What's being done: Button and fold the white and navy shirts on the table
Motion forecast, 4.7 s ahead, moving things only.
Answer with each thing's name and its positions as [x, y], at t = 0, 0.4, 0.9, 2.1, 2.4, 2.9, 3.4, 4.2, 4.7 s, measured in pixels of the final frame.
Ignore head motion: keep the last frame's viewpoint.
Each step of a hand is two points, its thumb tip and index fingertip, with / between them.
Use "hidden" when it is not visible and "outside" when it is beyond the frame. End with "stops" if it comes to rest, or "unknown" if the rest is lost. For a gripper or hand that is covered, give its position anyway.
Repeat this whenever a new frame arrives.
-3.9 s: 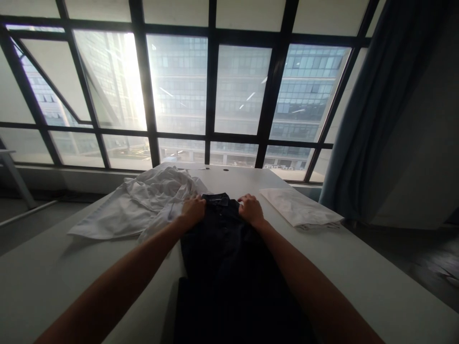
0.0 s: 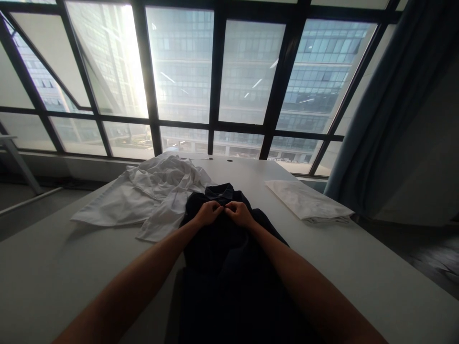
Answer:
navy shirt: [232, 265] [234, 266] [235, 267] [234, 265] [235, 264] [234, 264] [235, 265] [245, 251] [243, 258]
left hand: [222, 207]/[222, 210] [221, 210]/[221, 212] [224, 213]/[222, 216] [221, 213]/[222, 214] [223, 212]/[223, 215] [223, 212]/[224, 213] [228, 212]/[228, 214] [227, 214]/[229, 206] [184, 229]/[197, 230]
right hand: [224, 209]/[224, 211] [225, 208]/[224, 210] [228, 213]/[228, 210] [226, 209]/[226, 212] [227, 210]/[227, 212] [226, 210]/[230, 212] [230, 209]/[231, 212] [237, 209]/[238, 206] [247, 246]/[241, 239]

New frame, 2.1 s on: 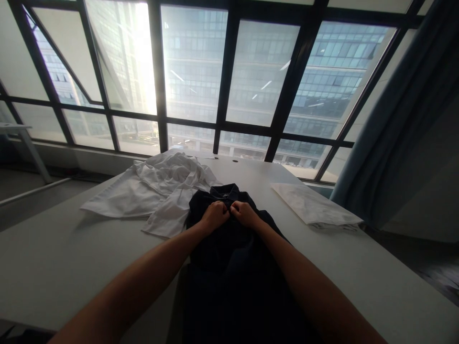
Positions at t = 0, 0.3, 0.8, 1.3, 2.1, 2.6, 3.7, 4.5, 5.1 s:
navy shirt: [237, 265] [237, 263] [236, 264] [238, 266] [252, 255] [252, 264] [238, 254] [233, 240] [238, 253]
left hand: [226, 212]/[227, 213] [228, 211]/[228, 214] [228, 211]/[229, 212] [233, 212]/[234, 213] [232, 213]/[234, 205] [189, 225]/[202, 227] [221, 192]/[216, 196] [211, 182]/[211, 177] [216, 183]/[217, 180]
right hand: [231, 208]/[231, 212] [232, 209]/[231, 212] [231, 209]/[235, 211] [235, 209]/[236, 212] [243, 209]/[243, 206] [252, 246]/[246, 239] [237, 193]/[240, 202] [243, 184]/[242, 183] [246, 183]/[246, 184]

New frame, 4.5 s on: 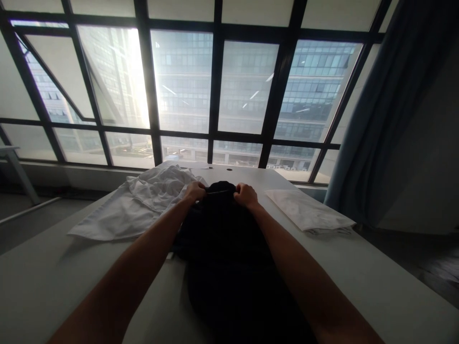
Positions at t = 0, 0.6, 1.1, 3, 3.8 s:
navy shirt: [228, 256] [234, 270] [243, 271] [158, 193] [157, 201]
white button-up shirt: [309, 210] [309, 210] [309, 210] [309, 210] [250, 204]
left hand: [205, 196]/[205, 190] [210, 196]/[211, 193] [203, 224]/[201, 203] [184, 209]/[181, 201] [238, 241]/[232, 216]
right hand: [236, 195]/[236, 194] [239, 194]/[239, 195] [251, 227]/[256, 209] [276, 224]/[278, 218] [280, 177]/[277, 190]

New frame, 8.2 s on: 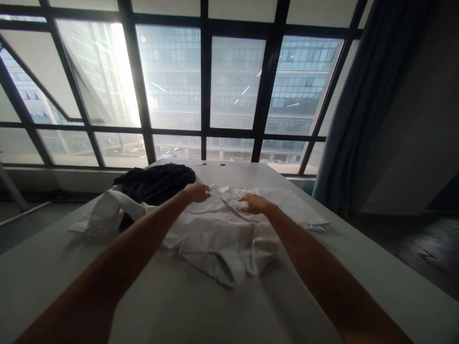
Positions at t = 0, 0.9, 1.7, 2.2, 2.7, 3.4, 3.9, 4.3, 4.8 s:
right hand: [244, 211]/[241, 205] [224, 231]/[222, 226] [220, 231]/[218, 232] [221, 225]/[218, 224] [216, 231]/[217, 228] [218, 231]/[215, 232] [221, 234]/[216, 236] [223, 224]/[221, 227] [220, 227]/[218, 228]

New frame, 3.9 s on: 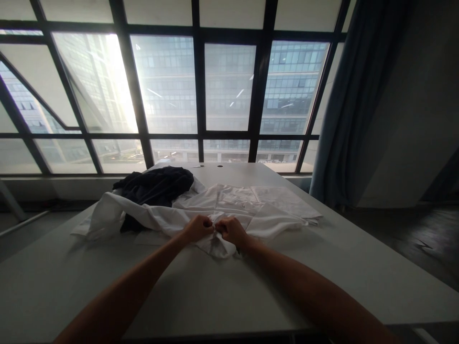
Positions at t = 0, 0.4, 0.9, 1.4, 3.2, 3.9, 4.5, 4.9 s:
white button-up shirt: [217, 217] [218, 217] [216, 216] [216, 216] [217, 226] [219, 243] stops
right hand: [220, 229]/[215, 232] [221, 220]/[220, 223] [218, 223]/[216, 224] [218, 224]/[219, 227] [223, 216]/[233, 228] [226, 225]/[224, 225] [219, 227]/[223, 227] [222, 225]/[222, 231]

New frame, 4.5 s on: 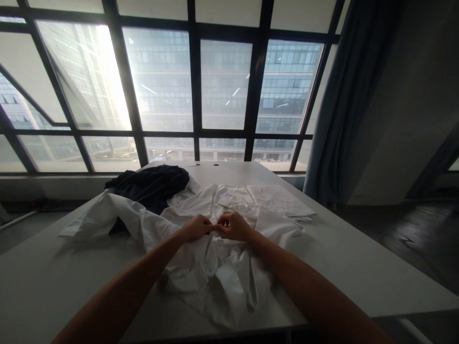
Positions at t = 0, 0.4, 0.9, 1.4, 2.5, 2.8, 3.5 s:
left hand: [216, 228]/[211, 234] [216, 224]/[214, 227] [214, 223]/[213, 225] [215, 222]/[214, 225] [215, 221]/[211, 225] [216, 219]/[211, 224] [217, 216]/[213, 220]

